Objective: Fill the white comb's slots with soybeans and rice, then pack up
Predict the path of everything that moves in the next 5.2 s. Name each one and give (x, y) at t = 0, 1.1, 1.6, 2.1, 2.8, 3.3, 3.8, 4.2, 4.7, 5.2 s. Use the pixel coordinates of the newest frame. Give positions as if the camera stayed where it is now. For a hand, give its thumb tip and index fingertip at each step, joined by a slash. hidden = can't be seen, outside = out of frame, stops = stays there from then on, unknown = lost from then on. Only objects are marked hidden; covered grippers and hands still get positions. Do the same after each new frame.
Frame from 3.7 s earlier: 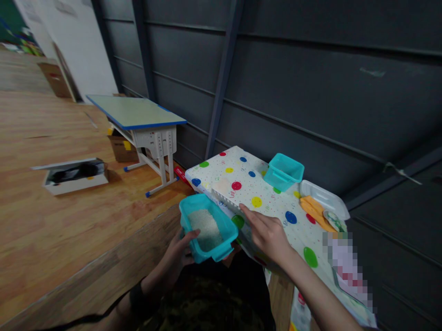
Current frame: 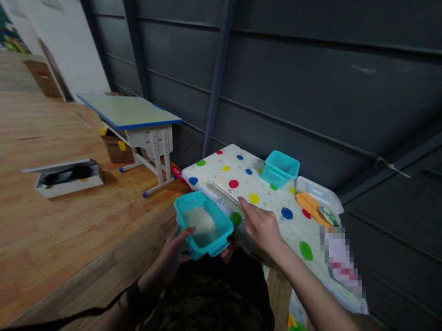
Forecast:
white slotted comb: (224, 195) (218, 198) (217, 201) (235, 175) (227, 186) (234, 193) (227, 204) (230, 197) (229, 201) (231, 191)
right hand: (249, 218)/(234, 199) (244, 212)/(229, 199) (242, 221)/(228, 203) (251, 188)/(244, 179) (249, 194)/(238, 188) (257, 207)/(246, 197) (257, 231)/(241, 211) (255, 217)/(243, 200) (251, 221)/(239, 205) (252, 211)/(242, 196)

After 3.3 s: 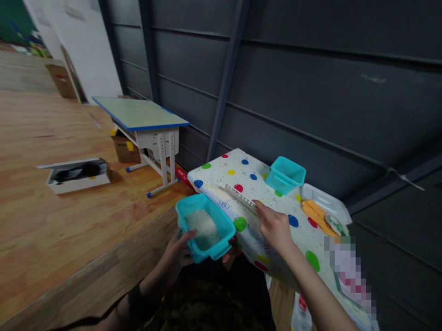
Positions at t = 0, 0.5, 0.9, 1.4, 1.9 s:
white slotted comb: (238, 198) (232, 209) (235, 202) (234, 206) (236, 196)
right hand: (262, 214)/(250, 202) (261, 238)/(246, 217) (259, 223)/(248, 205) (256, 227)/(244, 210) (257, 217)/(247, 201)

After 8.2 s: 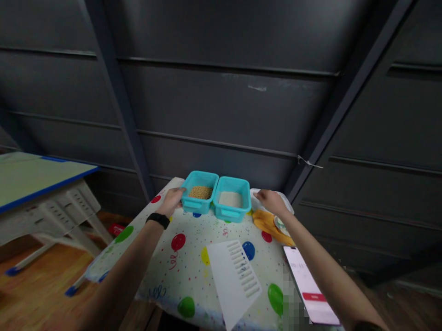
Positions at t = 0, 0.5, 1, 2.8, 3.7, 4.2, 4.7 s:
white lid with teal handle: (274, 200) (273, 202) (273, 200) (223, 194) (218, 195) (223, 195) (222, 197)
right hand: (255, 198)/(254, 201) (257, 208)/(257, 207) (258, 208)/(258, 202) (238, 189)/(245, 195) (233, 193)/(242, 193) (239, 181)/(252, 175) (234, 184)/(233, 196)

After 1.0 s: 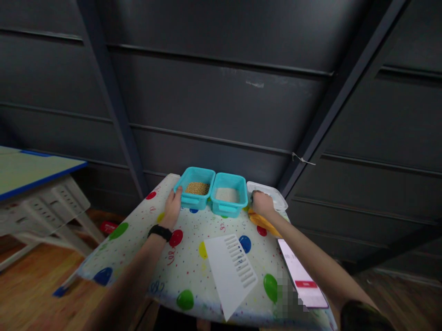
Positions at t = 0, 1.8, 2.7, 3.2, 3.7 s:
white lid with teal handle: (268, 196) (220, 189) (216, 190) (221, 189) (221, 192)
right hand: (253, 204)/(253, 198) (235, 184)/(241, 190) (231, 188)/(239, 189) (236, 176)/(249, 171) (233, 179)/(231, 191)

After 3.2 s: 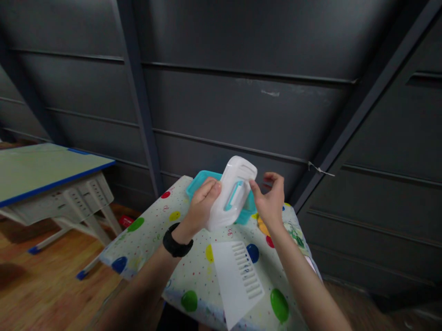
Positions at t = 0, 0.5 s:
left hand: (225, 182)/(220, 197) (242, 200)/(235, 214)
right hand: (247, 182)/(260, 178) (244, 184)/(240, 197)

